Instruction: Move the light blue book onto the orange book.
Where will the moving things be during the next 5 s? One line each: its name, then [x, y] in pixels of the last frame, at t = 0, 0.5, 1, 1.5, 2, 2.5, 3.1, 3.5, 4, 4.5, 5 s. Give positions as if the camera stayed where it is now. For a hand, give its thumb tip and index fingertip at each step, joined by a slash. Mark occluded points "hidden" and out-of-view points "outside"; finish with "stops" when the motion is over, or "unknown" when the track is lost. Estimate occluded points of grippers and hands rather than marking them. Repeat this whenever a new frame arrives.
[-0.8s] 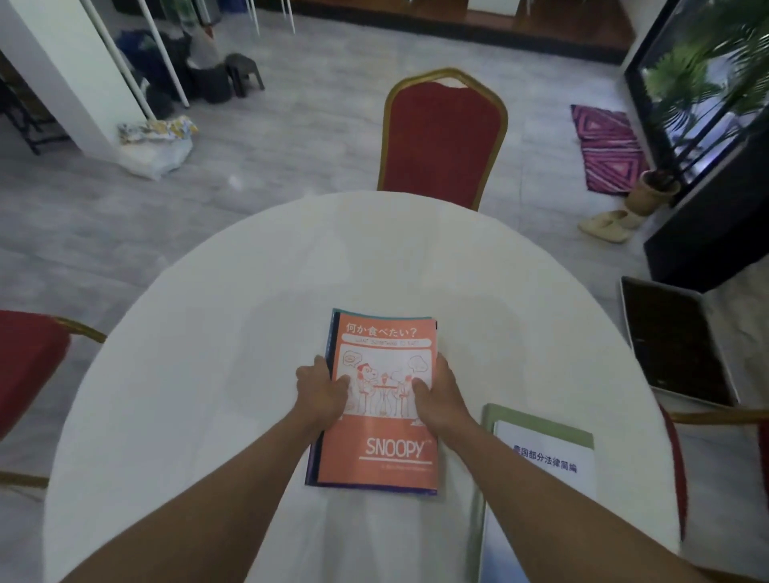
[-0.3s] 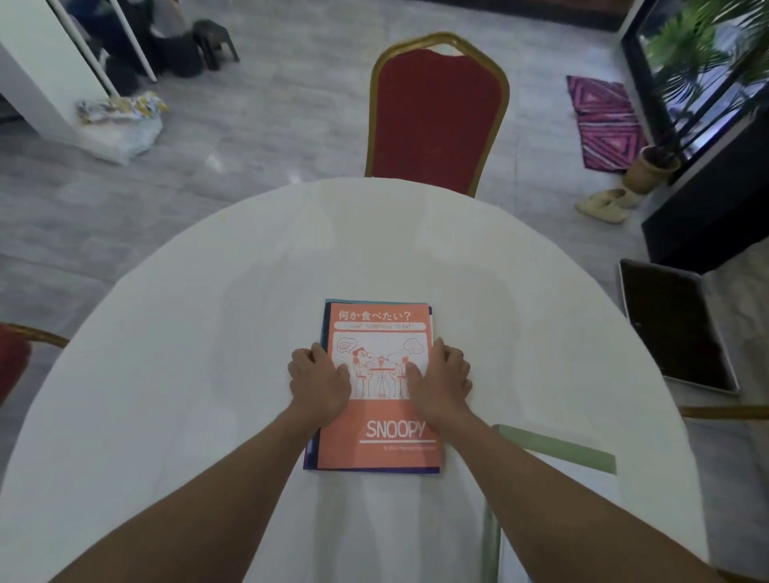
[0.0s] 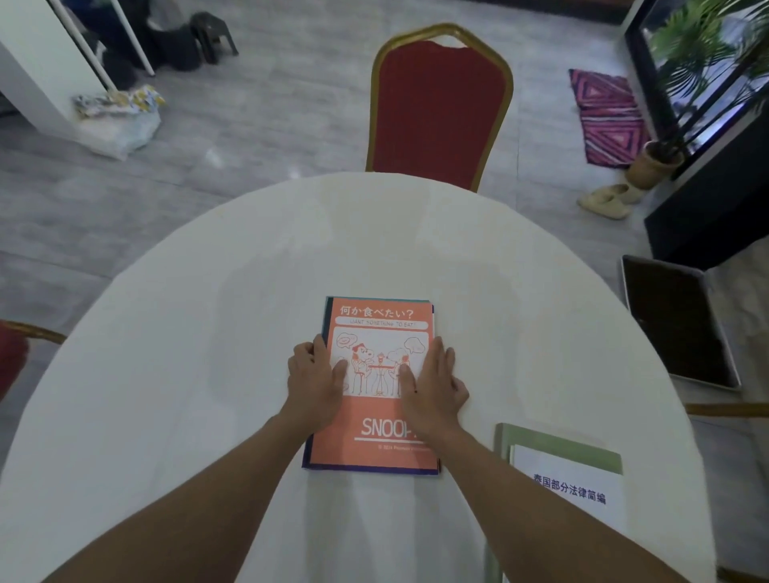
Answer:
light blue book stacked with green book: [562, 527] [562, 527] [562, 527] [547, 547] [544, 537] [548, 538] [548, 539] [549, 544] [444, 413] [383, 377] [380, 379]
left hand: [342, 356]/[325, 341] [347, 360]/[323, 335] [477, 438]/[451, 406] [533, 507]/[492, 491] [524, 512]/[496, 476] [532, 520]/[486, 460] [525, 522]/[499, 496] [536, 525]/[505, 491] [410, 387]/[382, 359] [346, 350]/[327, 333] [345, 357]/[335, 346]
right hand: [409, 362]/[439, 335] [409, 362]/[441, 337] [540, 420]/[569, 397] [588, 521]/[650, 500] [590, 522]/[640, 505] [592, 524]/[633, 493] [603, 551]/[608, 520] [593, 520]/[604, 499] [472, 382]/[485, 382] [405, 337]/[432, 331] [393, 363]/[427, 337]

